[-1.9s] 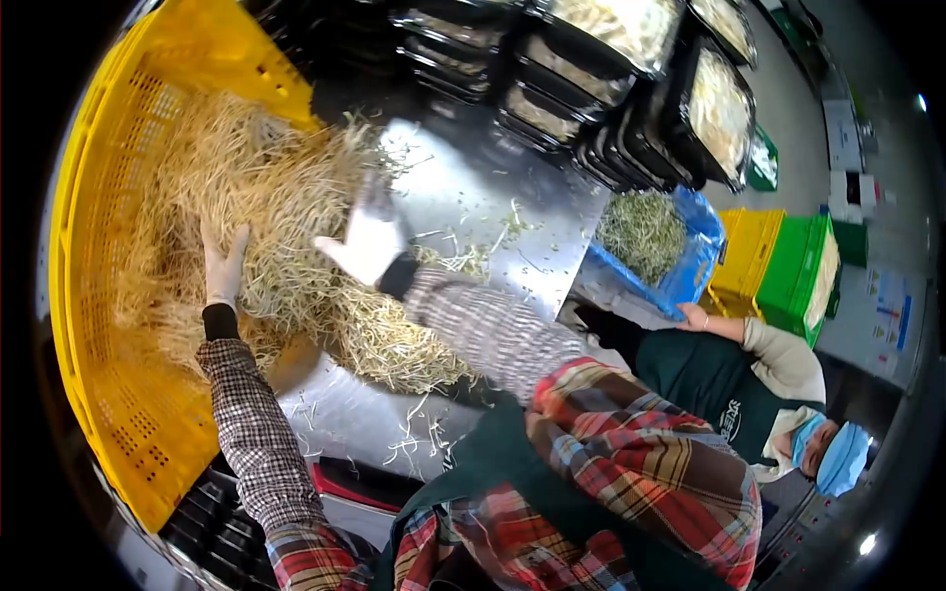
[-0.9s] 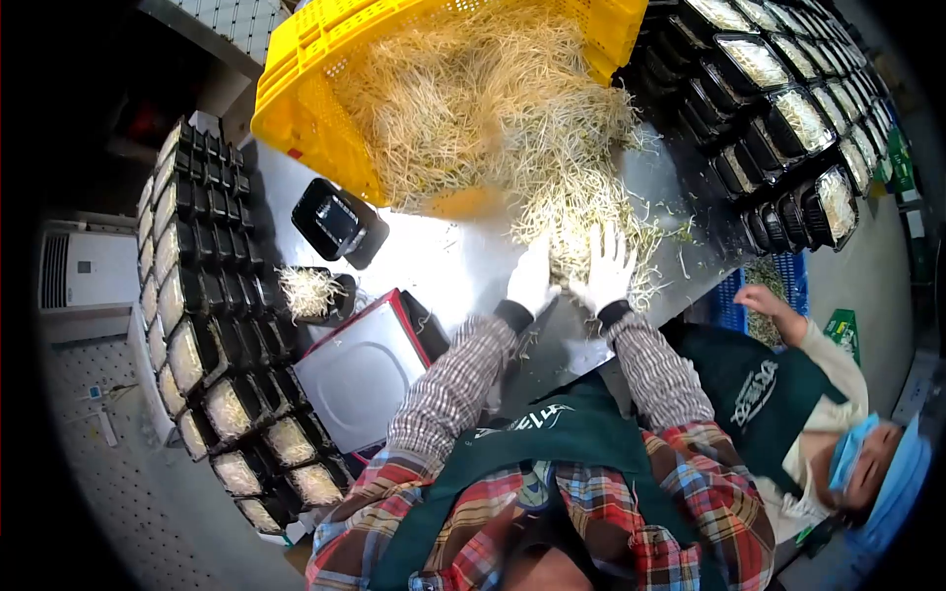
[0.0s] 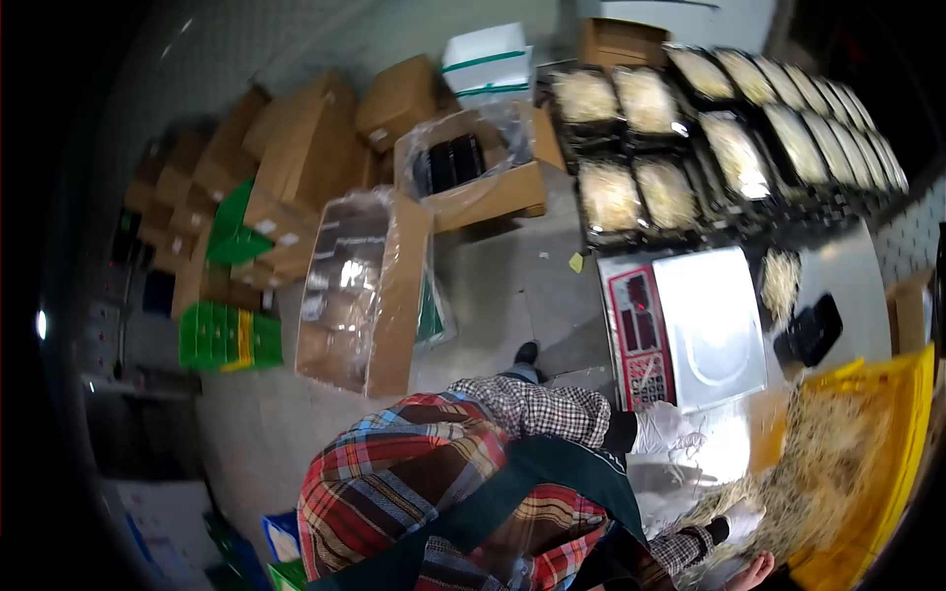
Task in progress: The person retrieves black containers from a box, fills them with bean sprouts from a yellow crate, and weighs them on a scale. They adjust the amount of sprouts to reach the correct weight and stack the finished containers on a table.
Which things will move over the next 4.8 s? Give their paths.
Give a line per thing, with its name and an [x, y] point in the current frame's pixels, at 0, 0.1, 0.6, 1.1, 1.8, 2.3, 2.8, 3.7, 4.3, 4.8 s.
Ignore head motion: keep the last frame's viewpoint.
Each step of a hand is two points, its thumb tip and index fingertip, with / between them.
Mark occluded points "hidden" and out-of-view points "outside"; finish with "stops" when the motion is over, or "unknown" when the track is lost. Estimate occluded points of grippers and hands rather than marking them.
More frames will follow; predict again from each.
stack of empty black containers: [467, 158] [467, 158] [467, 158] [467, 158] [466, 172] [474, 164] [476, 179] [461, 145] [439, 46] [643, 258]
left hand: [695, 443]/[681, 439] [675, 415]/[656, 417] [408, 201]/[416, 220] [426, 176]/[425, 173] [462, 163]/[462, 158] [473, 160]/[472, 163] [467, 164]/[465, 171] [444, 116]/[453, 122] [394, 40]/[413, 29] [591, 173]/[627, 192]
right hand: [758, 509]/[764, 514] [774, 484]/[782, 487] [452, 203]/[457, 188] [466, 151]/[469, 150] [492, 183]/[482, 193] [481, 157]/[481, 160] [494, 175]/[491, 182] [457, 152]/[477, 146] [430, 55]/[467, 44] [595, 339]/[656, 341]

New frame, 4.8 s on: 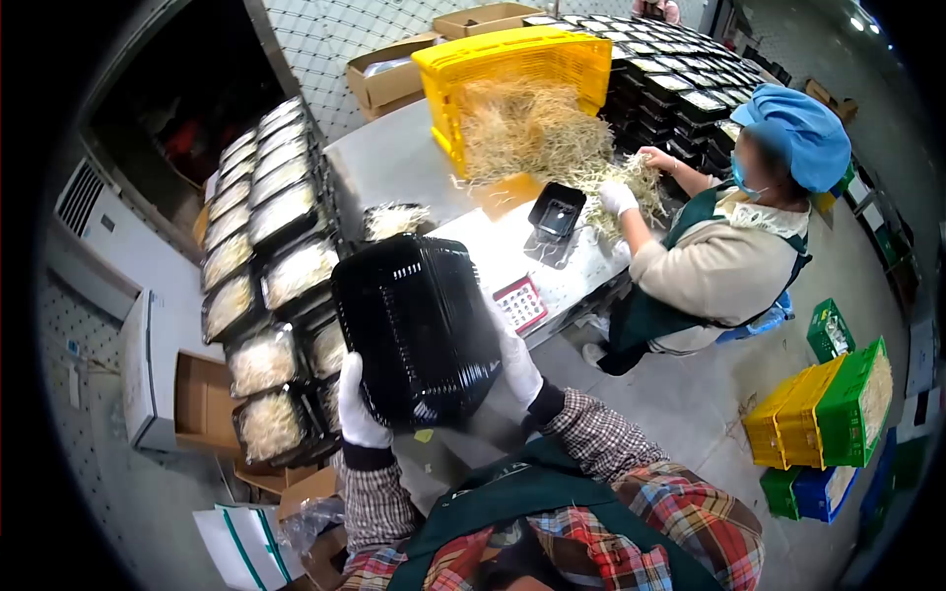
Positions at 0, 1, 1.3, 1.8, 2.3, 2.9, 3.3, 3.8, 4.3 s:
black container of bean sprouts: [398, 223] [398, 223] [398, 223] [398, 223] [398, 223] [391, 223] [399, 213] [401, 212] [412, 197]
stack of empty black containers: [417, 331] [623, 99] [646, 151] [632, 135] [637, 143] stops
single black plastic container: [556, 210] [556, 210] [556, 210] [556, 210] [554, 207] [526, 214] stops
left hand: [359, 378]/[369, 343] [601, 80]/[592, 94] [631, 115]/[611, 128] [618, 134]/[602, 127] [408, 247]/[388, 239] [397, 250]/[389, 250] [383, 217]/[354, 217] [385, 230]/[372, 219] [391, 224]/[364, 208]
right hand: [505, 333]/[485, 292] [657, 82]/[644, 96] [677, 124]/[670, 134] [633, 92]/[649, 88] [550, 201]/[573, 181] [411, 226]/[418, 194] [416, 192]/[418, 193] [415, 198]/[405, 191] [448, 178]/[450, 173]

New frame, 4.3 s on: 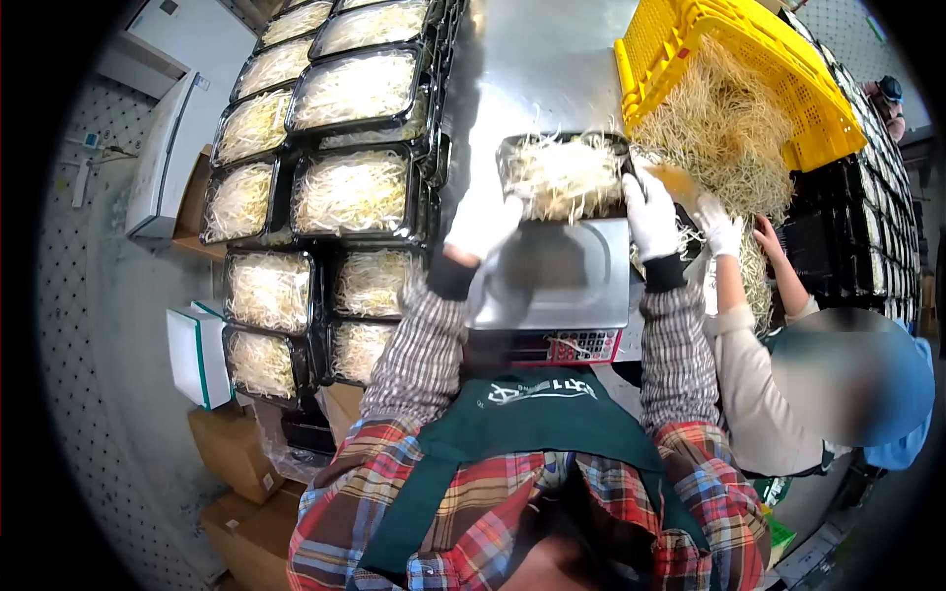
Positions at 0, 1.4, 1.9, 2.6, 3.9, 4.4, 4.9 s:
black container of bean sprouts: [565, 176] [552, 259] [556, 261] [533, 278] [533, 275] [526, 289] [536, 273]
left hand: [514, 193]/[486, 142] [556, 265]/[554, 236] [554, 263]/[557, 235] [538, 293]/[521, 239] [536, 274]/[530, 242] [525, 279]/[519, 248] [533, 281]/[527, 243]
right hand: [627, 180]/[631, 167] [682, 81]/[708, 78] [720, 112]/[719, 112] [548, 283]/[543, 252] [543, 263]/[537, 230] [537, 301]/[531, 238] [582, 261]/[582, 257]

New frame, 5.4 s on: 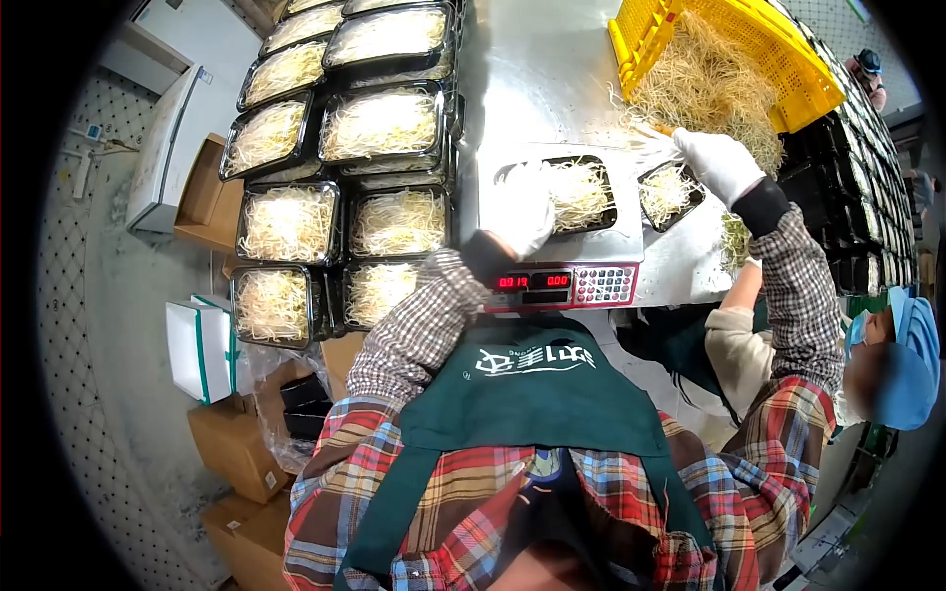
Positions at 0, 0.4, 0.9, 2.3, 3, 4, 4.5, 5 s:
black container of bean sprouts: [562, 197] [561, 195] [553, 200] [568, 195] [570, 190] [557, 195] [544, 205] [554, 207]
left hand: [546, 204]/[547, 171] [569, 212]/[546, 152] [515, 192]/[518, 152] [563, 196]/[568, 169] [570, 191]/[569, 166] [541, 189]/[533, 157] [499, 166]/[509, 145] [572, 226]/[565, 183]
right hand: [682, 147]/[684, 146] [596, 179]/[577, 154] [624, 178]/[620, 145] [668, 65]/[673, 55] [692, 39]/[692, 40] [551, 199]/[543, 167] [573, 221]/[564, 160] [593, 199]/[599, 187]

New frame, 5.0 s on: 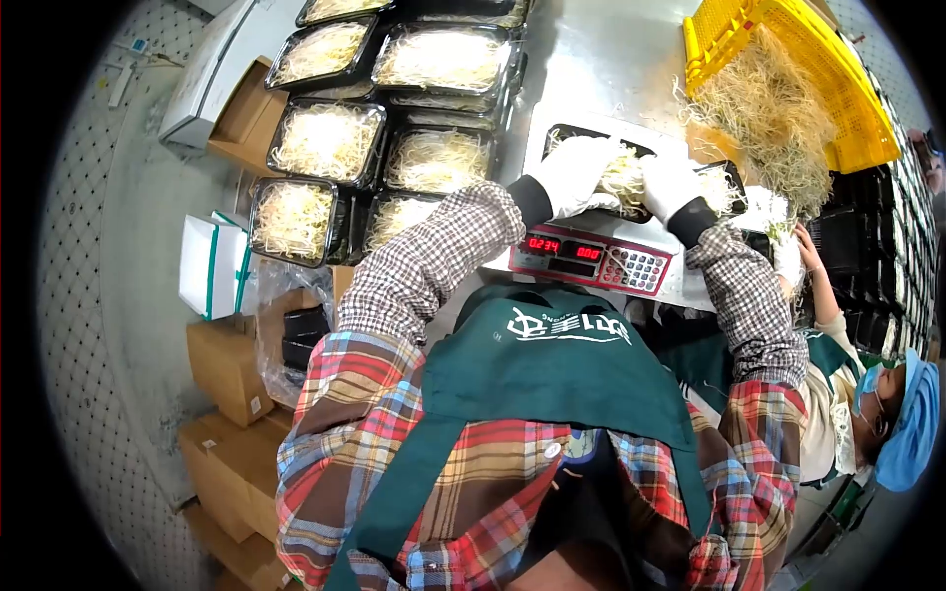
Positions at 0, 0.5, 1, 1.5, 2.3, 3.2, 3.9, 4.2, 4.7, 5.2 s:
black container of bean sprouts: [603, 174] [613, 173] [608, 174] [600, 174] [610, 174] [581, 165] [595, 181] stops
left hand: [618, 197]/[619, 153] [600, 185]/[616, 143] [612, 171]/[618, 156] [568, 135]/[575, 123] [606, 175]/[615, 146] [597, 175]/[598, 163] [431, 283]/[429, 285] [347, 467]/[336, 465] [357, 475]/[357, 476] [349, 488]/[337, 493]
right hand: [642, 178]/[650, 168] [735, 168]/[732, 162] [632, 156]/[630, 144] [747, 165]/[744, 157] [632, 160]/[634, 150] [598, 157]/[598, 132] [604, 158]/[607, 126] [336, 437]/[323, 429] [347, 476]/[342, 473] [358, 444]/[343, 434]

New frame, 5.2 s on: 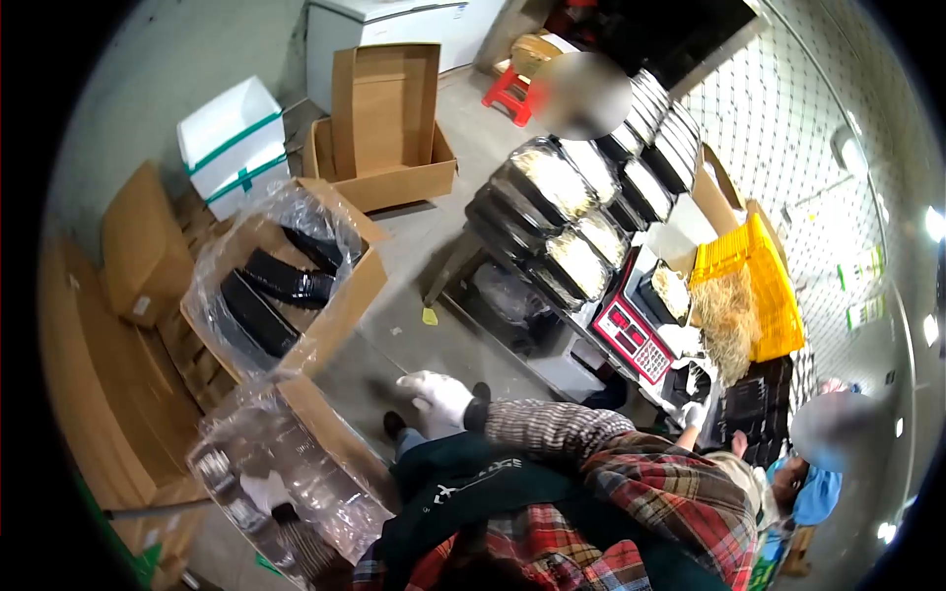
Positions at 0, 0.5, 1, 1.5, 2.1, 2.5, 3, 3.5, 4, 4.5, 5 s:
stack of clear plastic lids: [259, 461] [352, 297] [671, 106] [651, 114] [644, 110] [644, 110] [644, 110] [644, 110] [644, 110] [644, 110] hidden
left hand: [268, 474]/[243, 472] [346, 358]/[283, 341] [653, 88]/[652, 90] [642, 91]/[636, 95] [744, 176]/[749, 156] [725, 240]/[726, 229] [698, 259]/[698, 248] [701, 237]/[697, 227] [678, 285]/[685, 271] [685, 271]/[693, 264] [678, 295]/[690, 269]
right hand: [419, 403]/[404, 384] [586, 325]/[592, 301] [702, 304]/[711, 293] [733, 308]/[742, 300] [721, 296]/[723, 296] [719, 289]/[719, 288] [758, 302]/[755, 300] [723, 278]/[721, 269] [688, 298]/[692, 281] [728, 327]/[726, 316] [722, 324]/[724, 306]

